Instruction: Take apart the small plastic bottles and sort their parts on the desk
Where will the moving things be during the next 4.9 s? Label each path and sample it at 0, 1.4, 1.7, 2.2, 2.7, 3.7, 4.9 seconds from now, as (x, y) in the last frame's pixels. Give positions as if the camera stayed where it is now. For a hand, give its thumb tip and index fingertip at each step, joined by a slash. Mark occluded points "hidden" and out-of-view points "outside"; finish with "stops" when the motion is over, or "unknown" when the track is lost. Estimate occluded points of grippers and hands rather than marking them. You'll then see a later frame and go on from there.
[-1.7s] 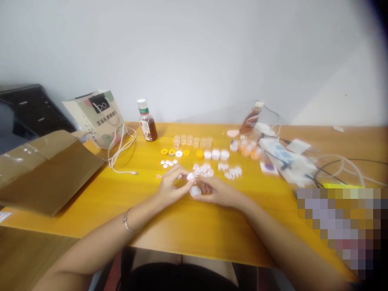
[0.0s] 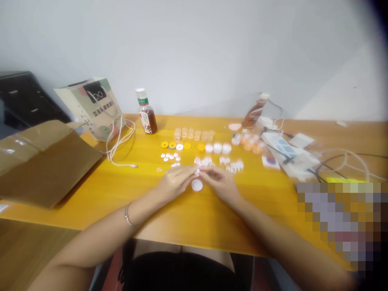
white plastic insert: (197, 172) (189, 162) (191, 163) (192, 165) (196, 171) stops
translucent white plastic ring: hidden hidden (206, 165) (205, 165) (200, 171) hidden (201, 174)
left hand: (194, 177)/(200, 167) (191, 168)/(192, 159) (191, 169)/(193, 161) (191, 169)/(195, 161) (196, 175)/(197, 161) (195, 175)/(196, 178) (198, 174)/(196, 181)
right hand: (200, 174)/(197, 171) (212, 158)/(210, 160) (204, 166)/(202, 168) (205, 166)/(203, 168) (201, 173)/(198, 169) (200, 177)/(199, 177) (197, 179)/(197, 173)

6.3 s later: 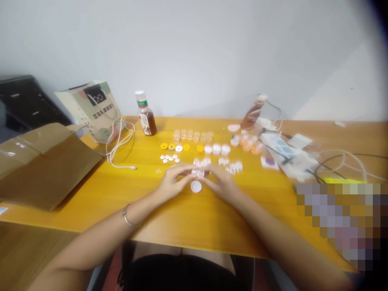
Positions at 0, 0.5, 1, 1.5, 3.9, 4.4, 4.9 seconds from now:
translucent white plastic ring: (201, 174) (201, 171) (200, 172) (205, 164) hidden hidden hidden
right hand: (199, 178)/(198, 172) (200, 175)/(197, 170) (200, 172)/(203, 177) (205, 166)/(210, 172) (195, 190)/(196, 184) unknown

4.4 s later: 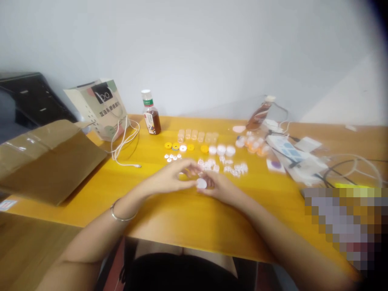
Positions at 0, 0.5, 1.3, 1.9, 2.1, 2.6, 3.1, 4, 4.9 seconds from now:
white round plastic cap: (201, 185) (201, 185) (217, 151) (213, 149) stops
left hand: (200, 187)/(203, 176) (204, 192)/(201, 184) (197, 194)/(200, 186) (197, 194)/(200, 186) (197, 195)/(200, 186) (200, 194)/(204, 189) (200, 185)/(202, 186) (197, 183)/(196, 183) (182, 166)/(186, 166)

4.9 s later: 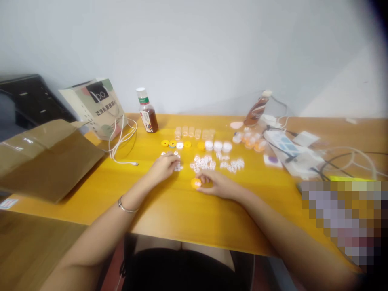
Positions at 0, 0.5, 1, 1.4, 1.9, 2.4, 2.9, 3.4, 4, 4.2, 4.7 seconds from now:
left hand: (178, 163)/(182, 163) (197, 187)/(199, 186) (200, 189)/(200, 187) (199, 189)/(199, 188) (200, 189)/(198, 188) (202, 190)/(197, 189) (199, 189)/(199, 188) (178, 166)/(179, 166) (183, 170)/(183, 172) (193, 185)/(193, 186) (196, 185)/(195, 187)

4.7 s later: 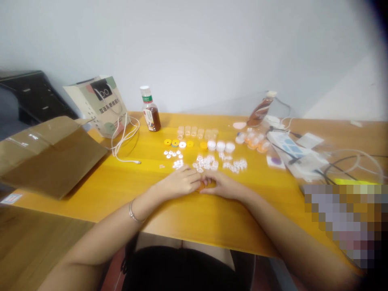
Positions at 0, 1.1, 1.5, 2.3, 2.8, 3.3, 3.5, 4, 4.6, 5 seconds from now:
orange plastic disc: (203, 185) (201, 187) (199, 187) (199, 186) (200, 181) (203, 177) (190, 155) (183, 143) stops
left hand: (199, 185)/(198, 186) (199, 187)/(198, 186) (198, 184)/(197, 184) (163, 164)/(163, 165) (167, 162)/(167, 163) (196, 180)/(200, 180) (186, 159)/(187, 159) (181, 145)/(182, 148) (193, 171)/(196, 168) (194, 178)/(198, 178)
right hand: (201, 191)/(206, 186) (201, 191)/(202, 186) (201, 191)/(202, 187) (203, 190)/(200, 184) (202, 187)/(201, 180) (203, 182)/(201, 175) (203, 177)/(201, 173) (204, 175)/(202, 174) (254, 146)/(262, 135) (255, 147)/(257, 140)

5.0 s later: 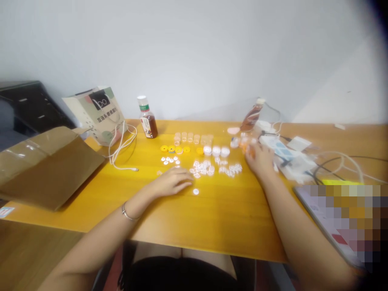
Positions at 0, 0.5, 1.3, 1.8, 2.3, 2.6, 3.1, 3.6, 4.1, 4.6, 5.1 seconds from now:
small white washer: (196, 192) (196, 194) (170, 161) stops
small clear bottle with orange and white parts: hidden (251, 152) (235, 158) (205, 184) (193, 184) (194, 186) (197, 186) stops
left hand: (191, 184)/(195, 184) (196, 193)/(199, 195) (171, 161)/(169, 162) (171, 158)/(169, 157) (195, 195)/(194, 183) (197, 198)/(191, 186) (198, 194)/(192, 187) (197, 196)/(194, 189) (194, 199)/(194, 189) (195, 191)/(205, 184) (200, 196)/(204, 178)
right hand: (248, 151)/(250, 144) (249, 156)/(250, 149) (230, 155)/(234, 154) (196, 188)/(200, 181) (194, 191)/(196, 185) (194, 194)/(197, 188) (191, 191)/(200, 188) (196, 191)/(197, 190) (196, 198)/(198, 187) (200, 194)/(197, 189) (200, 195)/(198, 189)

